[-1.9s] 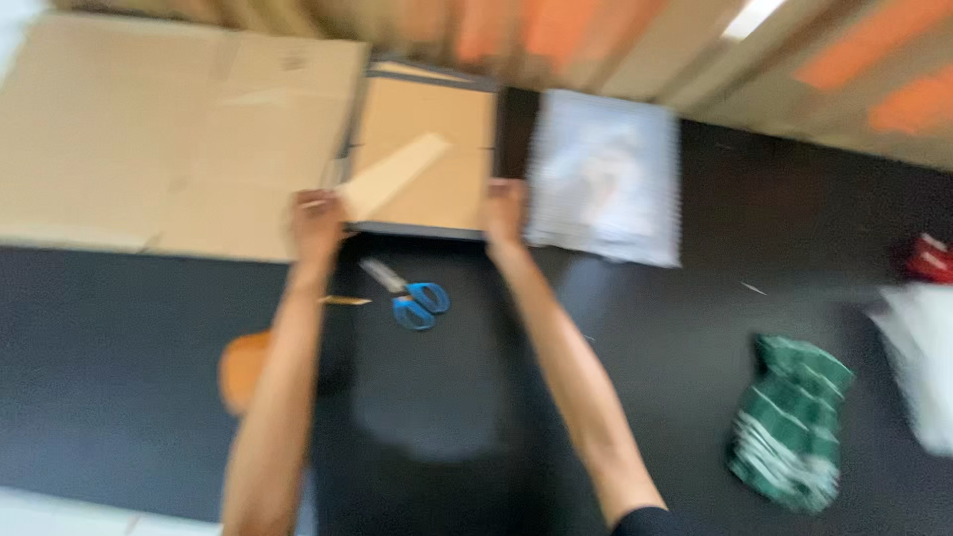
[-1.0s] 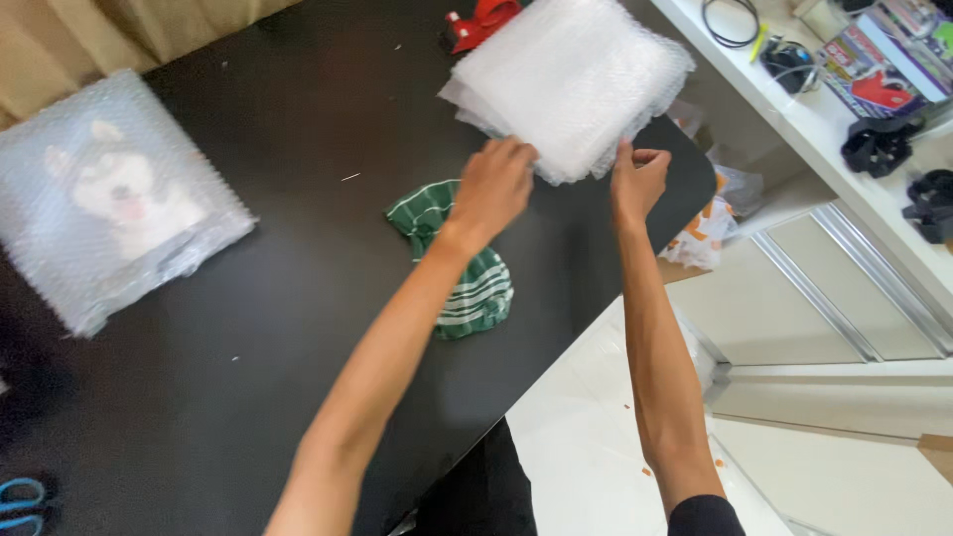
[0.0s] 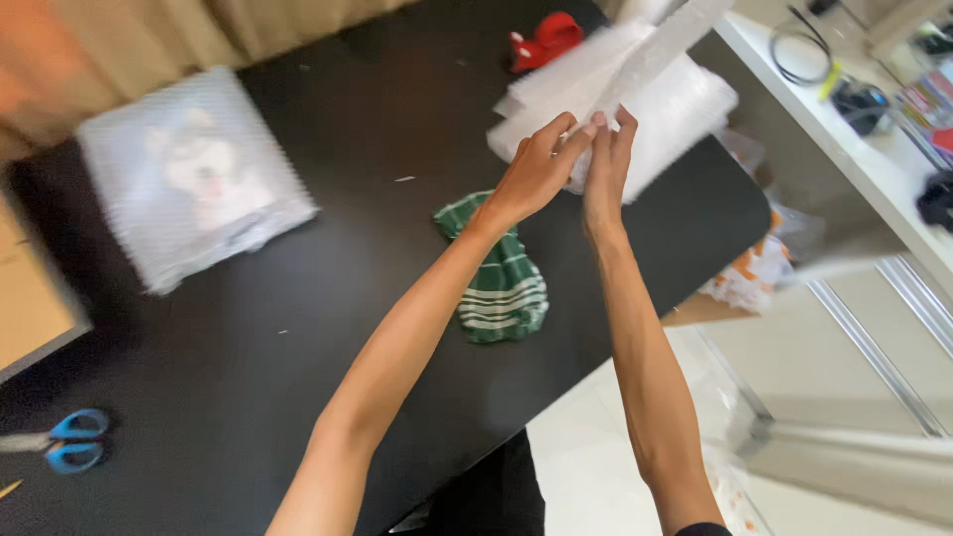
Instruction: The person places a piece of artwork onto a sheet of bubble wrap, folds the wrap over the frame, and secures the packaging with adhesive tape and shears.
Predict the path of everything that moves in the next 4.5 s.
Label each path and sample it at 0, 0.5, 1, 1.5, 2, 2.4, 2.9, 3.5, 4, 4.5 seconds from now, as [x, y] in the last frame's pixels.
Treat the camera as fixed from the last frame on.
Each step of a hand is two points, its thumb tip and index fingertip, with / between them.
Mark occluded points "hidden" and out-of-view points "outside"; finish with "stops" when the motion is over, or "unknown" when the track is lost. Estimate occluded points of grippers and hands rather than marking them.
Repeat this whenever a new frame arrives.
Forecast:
long bubble wrap sheet: [633, 71] [219, 143] [113, 388] [165, 404] [171, 403] [171, 403] [185, 391] [190, 388] [185, 399] [230, 405]
left hand: [587, 130]/[586, 149] outside/[78, 188] outside outside outside outside outside outside outside outside
right hand: [596, 125]/[606, 115] [323, 139]/[313, 114] [342, 292]/[344, 273] [365, 317]/[374, 287] [205, 425]/[207, 391] [214, 425]/[218, 404] [236, 406]/[235, 399] [234, 387]/[231, 357] [357, 265]/[363, 275] [475, 239]/[485, 256]

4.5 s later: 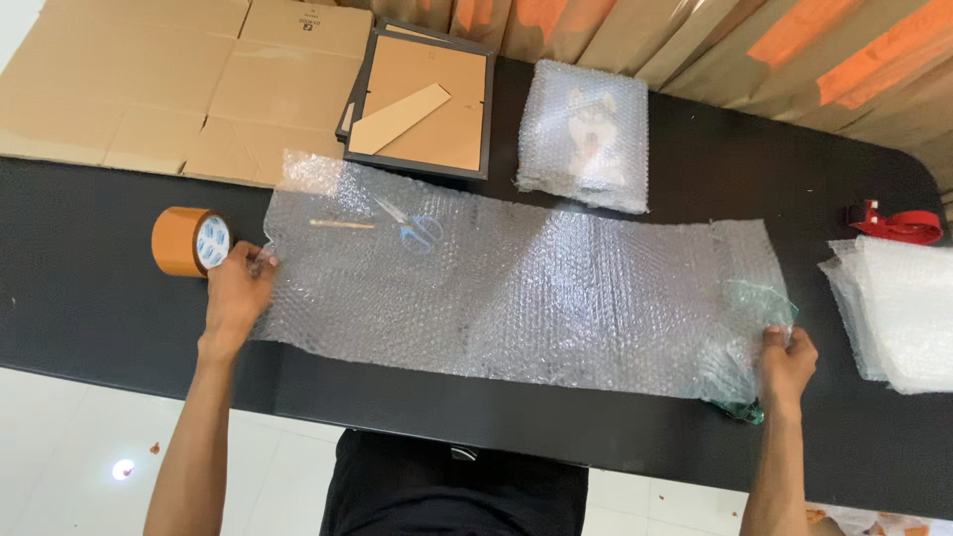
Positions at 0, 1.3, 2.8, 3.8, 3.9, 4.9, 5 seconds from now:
black picture frame with cartoon artwork: [423, 104] [423, 104] [498, 283] [500, 293] stops
long bubble wrap sheet: [521, 293] [540, 314] stops
left hand: [271, 261]/[264, 260] [328, 144]/[332, 144] [418, 314]/[421, 319] [416, 322]/[420, 330] [418, 322]/[423, 331] stops
right hand: [776, 327]/[773, 345] [504, 141]/[502, 154] [574, 320]/[566, 326] [571, 331]/[568, 342] stops

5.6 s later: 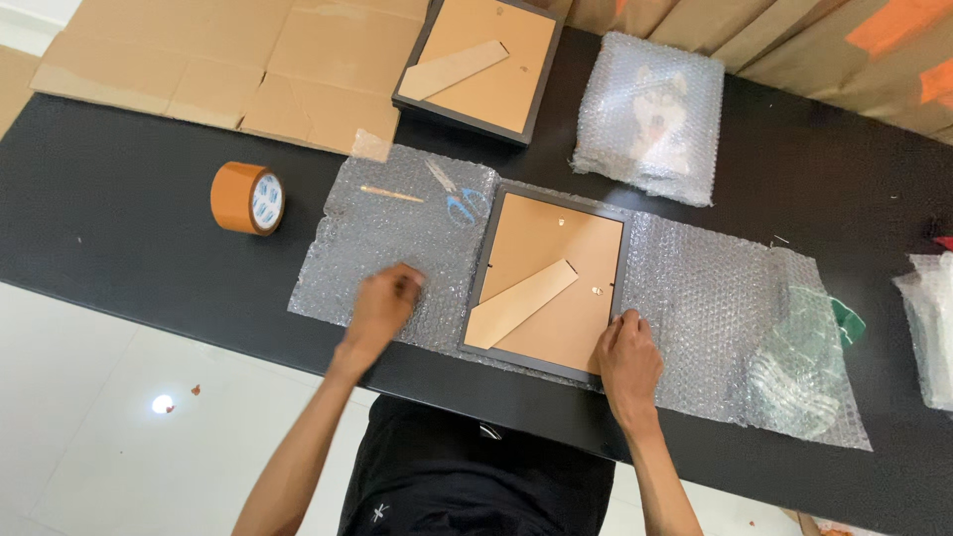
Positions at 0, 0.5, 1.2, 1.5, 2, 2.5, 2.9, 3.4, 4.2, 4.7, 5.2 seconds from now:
black picture frame with cartoon artwork: [549, 281] [547, 285] [547, 285] [547, 285] [547, 285] [547, 285] [547, 285] [550, 283] [529, 265] [490, 245] [584, 263]
long bubble wrap sheet: [584, 304] [598, 302] [633, 300] [643, 308] [649, 310] [647, 306] [655, 311] [657, 307] [622, 303] [574, 291] [640, 298]
blue-handled scissors: [457, 197] [457, 197] [457, 197] [457, 197] [452, 202] [407, 197] stops
thin yellow pen-like tool: [386, 194] [386, 194] [386, 194] [386, 194] [379, 193] [357, 187] stops
left hand: [417, 280]/[422, 281] [323, 243]/[318, 247] [516, 253]/[534, 242] [457, 212]/[434, 197] [435, 218]/[418, 191] [391, 207]/[380, 195] [507, 271]/[497, 246] [494, 260]/[474, 241] [499, 233]/[481, 225] [494, 207]/[476, 194] [661, 243]/[640, 214]
right hand: [618, 324]/[620, 331] [510, 291]/[514, 294] [599, 242]/[598, 247] [627, 282]/[629, 283] [626, 293]/[626, 293] [650, 303]/[653, 298] [609, 281]/[615, 270] [608, 300]/[609, 289] [576, 298]/[582, 285] [523, 275]/[521, 267] [613, 298]/[634, 272]

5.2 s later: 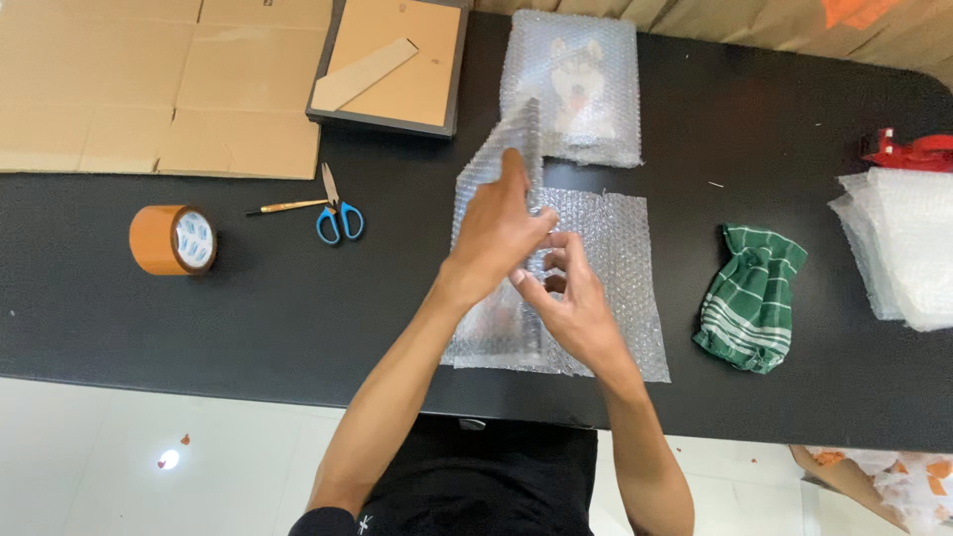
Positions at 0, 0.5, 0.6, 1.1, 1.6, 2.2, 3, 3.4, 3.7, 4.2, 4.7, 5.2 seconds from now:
black picture frame with cartoon artwork: [499, 246] [531, 266] [531, 269] stops
long bubble wrap sheet: [548, 271] [552, 271] [551, 272] [547, 276] [547, 276] [547, 276] [552, 281] [553, 280] [554, 278] [544, 281] [541, 271] [529, 274]
left hand: [551, 214]/[528, 189] [543, 234]/[538, 228] [521, 252]/[526, 239] [533, 295]/[534, 262] [528, 298]/[535, 266] [478, 247]/[484, 222] [602, 195]/[599, 190] [603, 200]/[602, 200] [602, 198]/[603, 197] [654, 240]/[634, 234] [631, 202]/[619, 221] [561, 214]/[563, 210]
right hand: [521, 275]/[542, 246] [598, 306]/[614, 277] [598, 308]/[612, 280] [587, 307]/[604, 287] [536, 246]/[549, 223] [585, 265]/[598, 242] [646, 213]/[658, 211] [640, 217]/[658, 200] [656, 210]/[671, 203] [633, 352]/[651, 363] [621, 354]/[623, 365] [569, 362]/[565, 357]

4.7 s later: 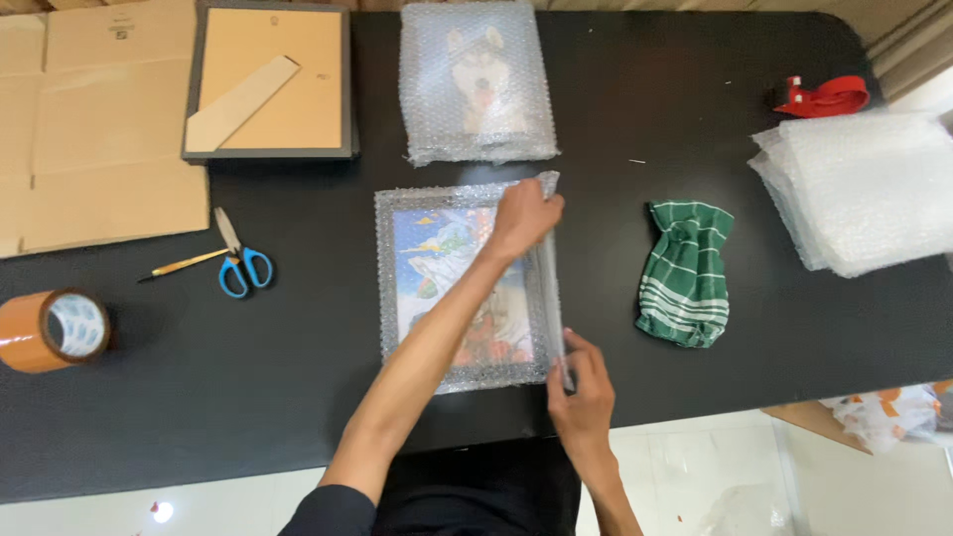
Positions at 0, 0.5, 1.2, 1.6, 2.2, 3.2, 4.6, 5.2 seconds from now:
roll of brown packing tape: [54, 331] [54, 331] [54, 331] [54, 331] [54, 331] [260, 287] [364, 268] [372, 286]
left hand: [550, 199]/[542, 219] [483, 221]/[485, 216] [505, 250]/[511, 219] [494, 283]/[487, 245] [216, 336]/[215, 319] [195, 278]/[215, 279] [353, 324]/[330, 283] [363, 323]/[343, 283]
right hand: [560, 362]/[564, 373] [512, 377]/[508, 372] [490, 332]/[501, 292] [507, 331]/[508, 303] [344, 305]/[343, 301] [240, 351]/[226, 334] [343, 299]/[350, 284] [363, 285]/[362, 287]

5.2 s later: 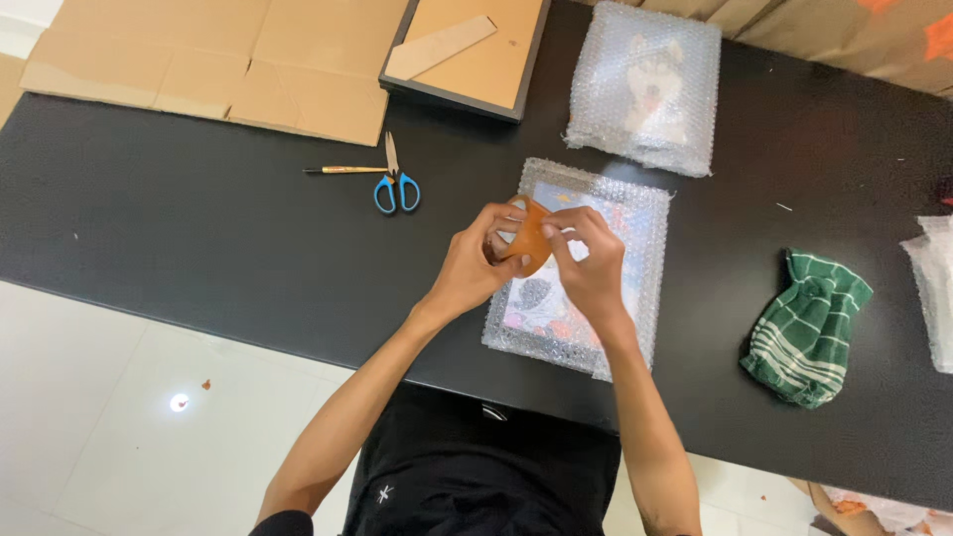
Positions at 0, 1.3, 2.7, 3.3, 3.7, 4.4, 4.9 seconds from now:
right hand: [543, 225]/[543, 226] [558, 246]/[549, 235] [549, 262]/[549, 252] [547, 261]/[542, 251] [551, 260]/[543, 256] [553, 261]/[542, 253] [553, 260]/[545, 261]

